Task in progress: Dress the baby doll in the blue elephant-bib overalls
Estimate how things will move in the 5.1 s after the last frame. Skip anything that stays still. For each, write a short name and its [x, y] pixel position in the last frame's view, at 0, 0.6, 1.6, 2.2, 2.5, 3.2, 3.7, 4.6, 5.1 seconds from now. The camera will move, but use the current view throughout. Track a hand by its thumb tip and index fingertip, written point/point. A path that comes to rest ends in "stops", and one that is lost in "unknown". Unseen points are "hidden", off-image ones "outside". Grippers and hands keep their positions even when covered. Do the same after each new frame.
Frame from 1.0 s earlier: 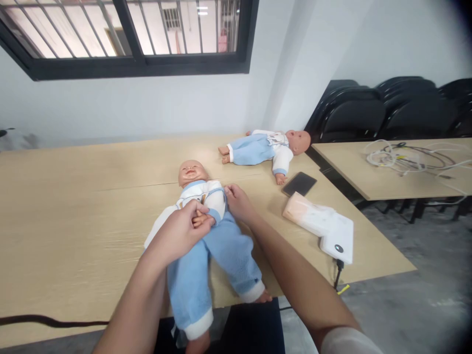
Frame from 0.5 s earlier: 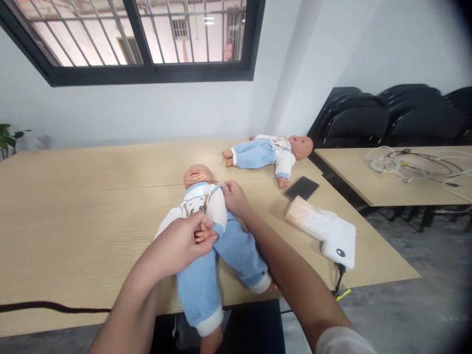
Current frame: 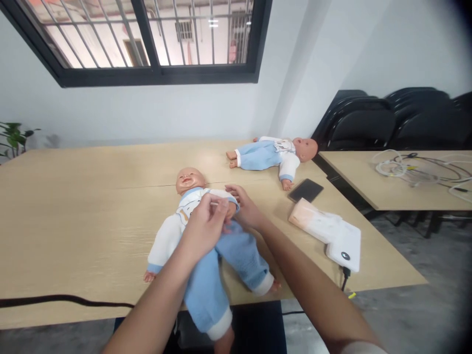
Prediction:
baby doll in blue overalls: [205, 224] [208, 226] [206, 228] [199, 225] [194, 227] [189, 227] [193, 232] [199, 229] [198, 229]
left hand: [229, 200]/[228, 203] [239, 241]/[241, 222] [201, 222]/[201, 204] [193, 214]/[198, 202] [193, 214]/[199, 201] [188, 191]/[194, 186] [206, 209]/[222, 208] [221, 196]/[223, 193] [210, 201]/[217, 196]

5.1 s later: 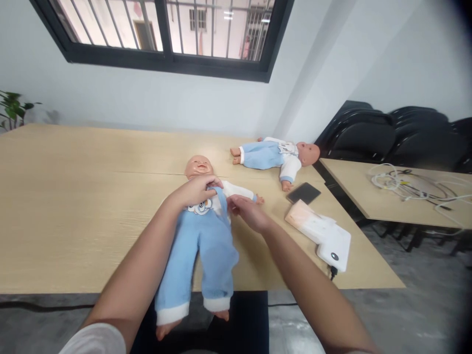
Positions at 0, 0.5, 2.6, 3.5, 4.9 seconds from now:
baby doll in blue overalls: [200, 218] [200, 217] [198, 213] [198, 212] [198, 208]
left hand: [214, 192]/[221, 189] [221, 195]/[226, 195] [222, 188]/[225, 187] [212, 182]/[216, 180] [211, 178]/[220, 175]
right hand: [231, 197]/[227, 205] [237, 195]/[239, 192] unknown

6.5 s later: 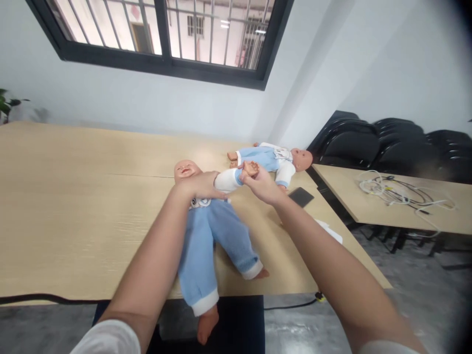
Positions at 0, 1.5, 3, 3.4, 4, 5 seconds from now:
left hand: [226, 196]/[225, 179] [197, 237]/[190, 219] unknown
right hand: [237, 175]/[237, 168] [239, 215]/[234, 217] unknown

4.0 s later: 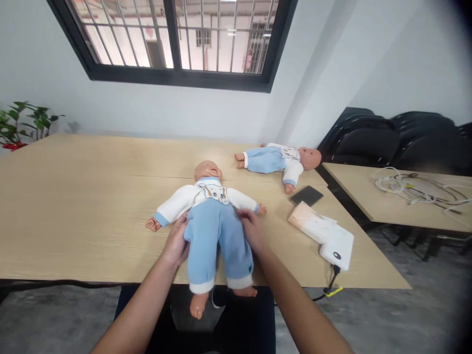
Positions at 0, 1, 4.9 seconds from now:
baby doll in blue overalls: [215, 207] [211, 209] [204, 193]
right hand: [241, 216]/[237, 213] [202, 237]/[205, 219] [214, 207]/[223, 196]

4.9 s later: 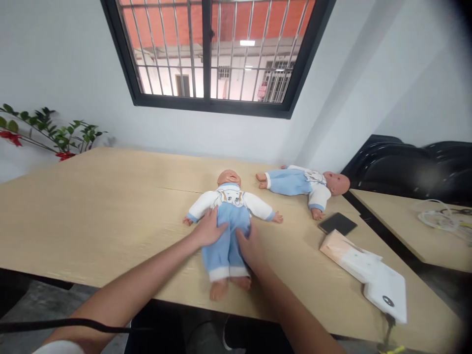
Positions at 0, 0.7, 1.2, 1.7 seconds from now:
baby doll in blue overalls: [229, 211] [228, 195] [195, 179] [136, 173]
right hand: [239, 227]/[247, 217] [236, 210]/[232, 205] [228, 219]/[224, 213] [225, 221]/[220, 216]

